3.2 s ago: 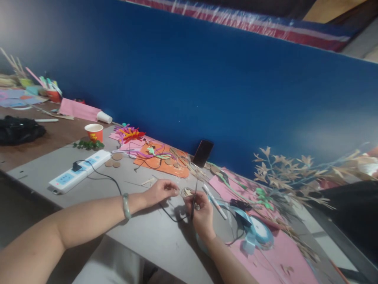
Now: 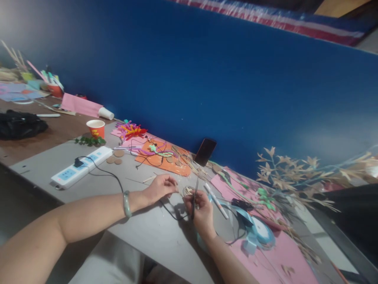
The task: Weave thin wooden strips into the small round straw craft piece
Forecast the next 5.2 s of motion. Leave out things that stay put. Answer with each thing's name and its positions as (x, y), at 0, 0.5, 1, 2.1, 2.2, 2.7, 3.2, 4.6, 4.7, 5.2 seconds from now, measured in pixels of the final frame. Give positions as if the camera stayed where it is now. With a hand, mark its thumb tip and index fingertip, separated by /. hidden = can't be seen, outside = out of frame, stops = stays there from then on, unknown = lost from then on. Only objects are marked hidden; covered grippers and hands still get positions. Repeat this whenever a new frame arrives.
black-handled scissors: (194, 197) (201, 198) (204, 193) (207, 194) (206, 194) (202, 196) (199, 196) (191, 197) (192, 197) (197, 198)
small thin straw strip: (178, 188) (174, 183) hidden hidden hidden hidden hidden (182, 196) (182, 195) (172, 180)
left hand: (180, 188)/(176, 186) (175, 178)/(174, 183) (158, 169)/(156, 172) (152, 175)/(152, 175) (151, 175)/(152, 175) (151, 171)/(151, 174) unknown
right hand: (186, 198)/(191, 193) (194, 196)/(199, 190) (200, 195)/(202, 189) (204, 192)/(207, 187) (203, 192)/(206, 187) (198, 195)/(201, 189) (195, 197)/(198, 190) (181, 203)/(187, 195) (182, 202)/(187, 194) (185, 198)/(191, 193)

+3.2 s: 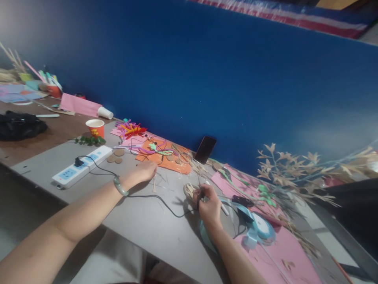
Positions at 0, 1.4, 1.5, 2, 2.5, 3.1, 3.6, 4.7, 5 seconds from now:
black-handled scissors: (200, 193) (191, 194) (193, 194) (197, 195) (197, 194) (190, 199) stops
small thin straw strip: hidden (182, 193) (182, 193) (173, 178) (181, 191) (181, 186) (179, 186) (177, 181) (177, 181)
right hand: (195, 194)/(198, 187) (181, 200)/(187, 193) (182, 199)/(188, 192) (185, 196)/(191, 190) (185, 196)/(191, 190) (183, 199)/(188, 194) (178, 204)/(185, 199) (180, 202)/(188, 194) (178, 204)/(185, 197)

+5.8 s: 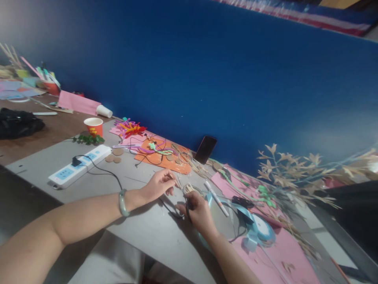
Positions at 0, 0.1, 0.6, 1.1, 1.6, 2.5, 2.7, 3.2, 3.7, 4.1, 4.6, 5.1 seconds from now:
small thin straw strip: (177, 181) (177, 181) (177, 182) (177, 181) (176, 186) (179, 188) (179, 188) (180, 189) (179, 189) (179, 188) (177, 181) (177, 181)
left hand: (177, 181)/(175, 180) (176, 181)/(175, 180) (177, 180)/(175, 179) (178, 180)/(176, 182) (180, 188)/(176, 186) (182, 189)/(180, 192) (181, 188)/(179, 191) (180, 191)/(180, 193) (181, 191)/(180, 193) (181, 189)/(179, 192) (179, 180)/(175, 181) (178, 180)/(175, 181)
right hand: (177, 205)/(185, 199) (177, 205)/(185, 199) (179, 203)/(187, 200) (181, 199)/(189, 195) (184, 198)/(191, 193) (182, 198)/(189, 193) (178, 203)/(186, 196) (176, 207)/(184, 200) (176, 207)/(184, 202) (178, 204)/(186, 199) (177, 205)/(186, 196) (176, 206)/(184, 199)

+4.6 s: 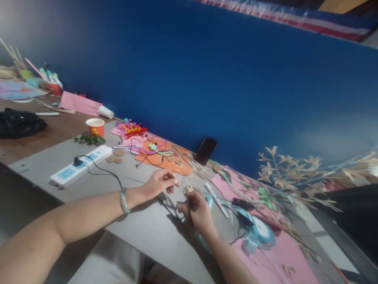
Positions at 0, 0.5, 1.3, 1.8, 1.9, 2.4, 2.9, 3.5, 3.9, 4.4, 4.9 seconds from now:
right hand: (177, 206)/(186, 197) (176, 207)/(185, 200) (178, 204)/(186, 201) (181, 201)/(189, 195) (182, 200)/(190, 195) (183, 199)/(190, 195) (181, 200)/(189, 196) (179, 203)/(184, 199) stops

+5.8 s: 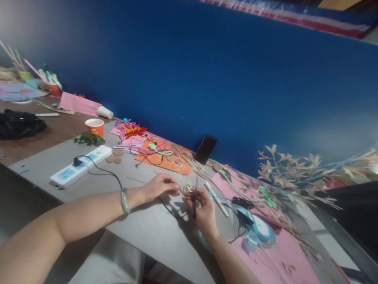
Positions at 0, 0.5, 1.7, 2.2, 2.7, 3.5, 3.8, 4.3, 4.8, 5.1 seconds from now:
black-handled scissors: (195, 196) (204, 193) (200, 194) (190, 197) (191, 195) (192, 196) (193, 196) (195, 196) (188, 197) (194, 196)
small thin straw strip: (180, 189) (172, 173) hidden (181, 192) (180, 193) (180, 191) (179, 189) (178, 187) (180, 195) (180, 199)
left hand: (180, 186)/(179, 188) (173, 173)/(172, 175) (158, 180)/(158, 183) (180, 191)/(180, 193) (181, 193)/(180, 194) (181, 193)/(179, 193) (181, 188)/(178, 192) (180, 185)/(177, 189) (180, 195)/(180, 195) (180, 202)/(179, 201)
right hand: (186, 198)/(192, 191) (200, 193)/(202, 188) (195, 193)/(199, 188) (180, 200)/(189, 193) (181, 199)/(188, 193) (182, 198)/(189, 193) (182, 199)/(189, 193) (185, 196)/(191, 191) (182, 200)/(187, 193) (184, 198)/(191, 192)

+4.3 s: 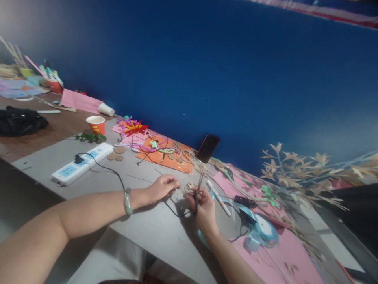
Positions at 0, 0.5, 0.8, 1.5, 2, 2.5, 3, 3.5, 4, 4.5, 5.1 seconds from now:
black-handled scissors: (197, 195) (190, 196) (195, 194) (194, 193) (186, 198) (185, 198) (185, 199) (189, 198) (198, 196) (196, 196) (189, 197)
small thin straw strip: (180, 185) (182, 193) (181, 197) (180, 187) (181, 186) (181, 187) (182, 187) (180, 187) (180, 190) (181, 191) (177, 181)
left hand: (181, 183)/(178, 188) (182, 194)/(182, 193) (181, 200)/(181, 200) (182, 190)/(182, 186) (181, 186)/(179, 187) (182, 188)/(180, 189) (183, 187)/(180, 189) (181, 186)/(178, 187) (181, 192)/(179, 192) (182, 193)/(180, 192) (179, 181)/(176, 182)
right hand: (186, 194)/(193, 190) (183, 198)/(189, 192) (186, 196)/(193, 190) (183, 197)/(189, 191) (175, 200)/(183, 196) (174, 205)/(182, 198) (174, 204)/(183, 199) (178, 200)/(186, 198) (186, 195)/(194, 190) (185, 196)/(193, 191) (181, 200)/(187, 193)

